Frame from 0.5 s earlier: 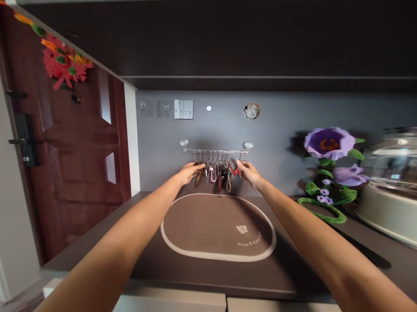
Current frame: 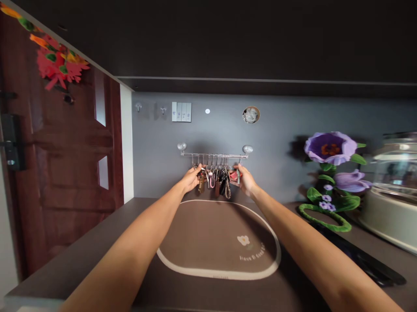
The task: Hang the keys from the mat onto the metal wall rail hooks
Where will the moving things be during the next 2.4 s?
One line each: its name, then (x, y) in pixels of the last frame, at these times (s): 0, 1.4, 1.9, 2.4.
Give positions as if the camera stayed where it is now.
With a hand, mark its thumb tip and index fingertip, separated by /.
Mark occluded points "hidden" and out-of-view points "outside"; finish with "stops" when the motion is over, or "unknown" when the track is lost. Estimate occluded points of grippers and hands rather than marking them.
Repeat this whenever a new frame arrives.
bunch of keys with keychains: (218, 179) (219, 167) (216, 167) (210, 218)
left hand: (202, 165)/(205, 166) (205, 154)/(216, 151) (201, 153)/(211, 149) (189, 199)/(190, 199)

